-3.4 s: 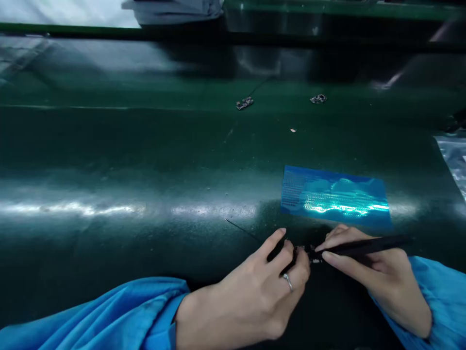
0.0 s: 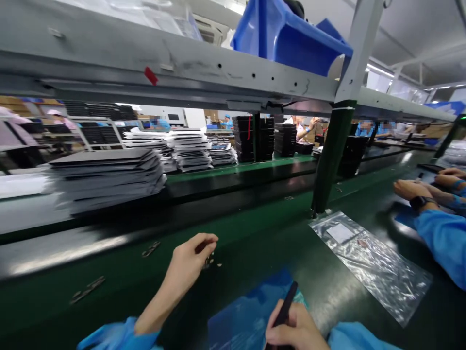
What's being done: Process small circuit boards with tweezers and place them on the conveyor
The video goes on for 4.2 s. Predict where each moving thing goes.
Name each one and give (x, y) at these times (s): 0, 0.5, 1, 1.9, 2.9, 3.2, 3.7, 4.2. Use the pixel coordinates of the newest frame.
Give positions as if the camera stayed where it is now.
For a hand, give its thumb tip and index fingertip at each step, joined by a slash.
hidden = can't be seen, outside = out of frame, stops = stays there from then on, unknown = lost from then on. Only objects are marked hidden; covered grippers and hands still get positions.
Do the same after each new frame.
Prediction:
black tweezers: (282, 313) (280, 324) (278, 321) (262, 309) (275, 325) outside stops
small circuit board with wire: (208, 260) (221, 330) outside outside outside outside outside outside
right hand: (266, 339)/(269, 334) (264, 326)/(270, 331) (263, 335)/(270, 336) (240, 331)/(246, 332) outside outside outside outside

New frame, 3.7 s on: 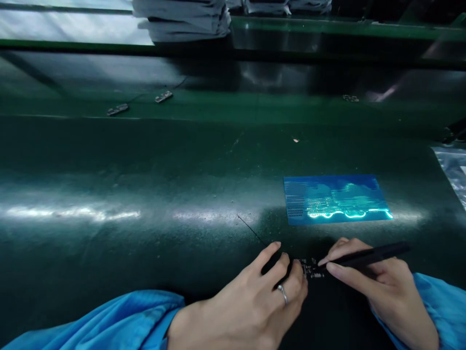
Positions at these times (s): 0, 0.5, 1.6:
left hand: (293, 308)/(313, 283) (294, 304)/(314, 283) (293, 298)/(314, 279)

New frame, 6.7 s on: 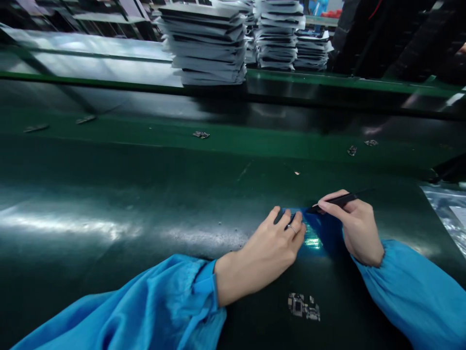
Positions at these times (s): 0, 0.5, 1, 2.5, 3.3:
black tweezers: (338, 201) (336, 205) (336, 203) (359, 298) (359, 299)
left hand: (295, 239)/(306, 223) (292, 242)/(303, 225) (294, 241)/(304, 224) (288, 341)/(311, 316) (288, 345)/(311, 318)
right hand: (320, 201)/(321, 203) (313, 206)/(314, 208) (316, 205)/(316, 208) (324, 304)/(322, 308) (322, 303)/(322, 313)

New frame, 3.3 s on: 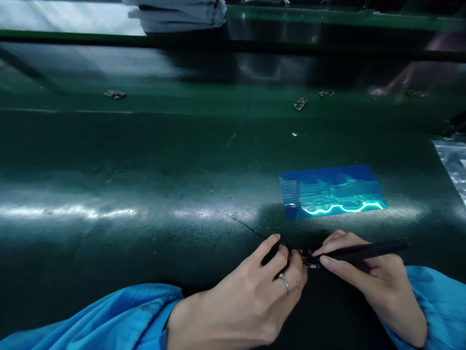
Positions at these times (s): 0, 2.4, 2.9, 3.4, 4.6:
black tweezers: (360, 252) hidden hidden hidden (335, 186)
small circuit board with wire: (306, 260) (245, 75) stops
small circuit board with wire: (326, 93) (307, 103) hidden hidden (303, 262)
left hand: (288, 292)/(310, 270) (309, 109)/(308, 106) (310, 182)/(321, 190) (310, 256)/(316, 245) (281, 222)/(293, 205)

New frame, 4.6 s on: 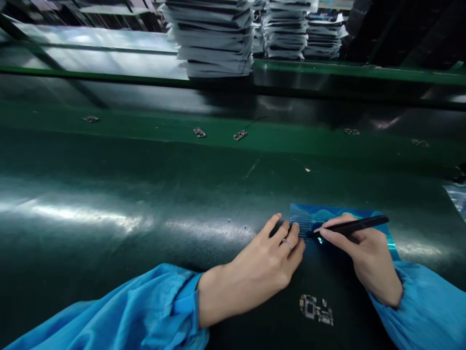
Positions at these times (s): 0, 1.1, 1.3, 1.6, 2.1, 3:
black tweezers: (348, 227) (375, 300) (376, 302) (376, 303) (377, 304) (393, 276)
left hand: (293, 259)/(304, 240) (299, 347)/(324, 322) (295, 344)/(323, 321) (297, 344)/(324, 321) (297, 341)/(324, 319) (322, 342)/(323, 310)
right hand: (323, 231)/(321, 233) (340, 307)/(334, 308) (338, 304)/(330, 302) (337, 306)/(331, 306) (337, 306)/(332, 307) (359, 279)/(352, 278)

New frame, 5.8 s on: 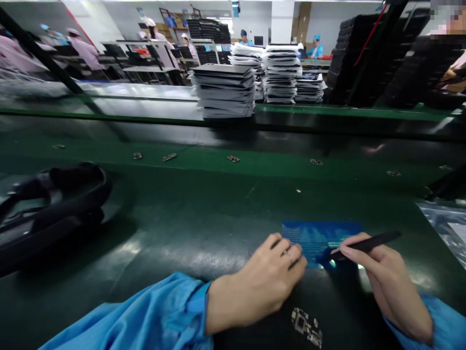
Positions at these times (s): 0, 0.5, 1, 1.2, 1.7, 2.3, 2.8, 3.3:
black tweezers: (364, 246) (331, 220) (329, 220) (329, 220) (328, 218) (365, 268) (361, 293) (355, 301)
small circuit board with wire: (307, 327) (307, 327) (307, 327) (307, 327) (307, 327) (315, 323) stops
left hand: (297, 277)/(305, 263) (290, 253)/(298, 239) (288, 250)/(299, 238) (289, 251)/(299, 239) (289, 251)/(299, 238) outside/(318, 328) outside/(317, 328) outside/(320, 333)
right hand: (341, 245)/(339, 248) (311, 221)/(312, 224) (311, 221)/(312, 224) (310, 221)/(311, 224) (316, 218)/(319, 220) (342, 268)/(339, 276) (330, 297)/(327, 302) (326, 309)/(323, 314)

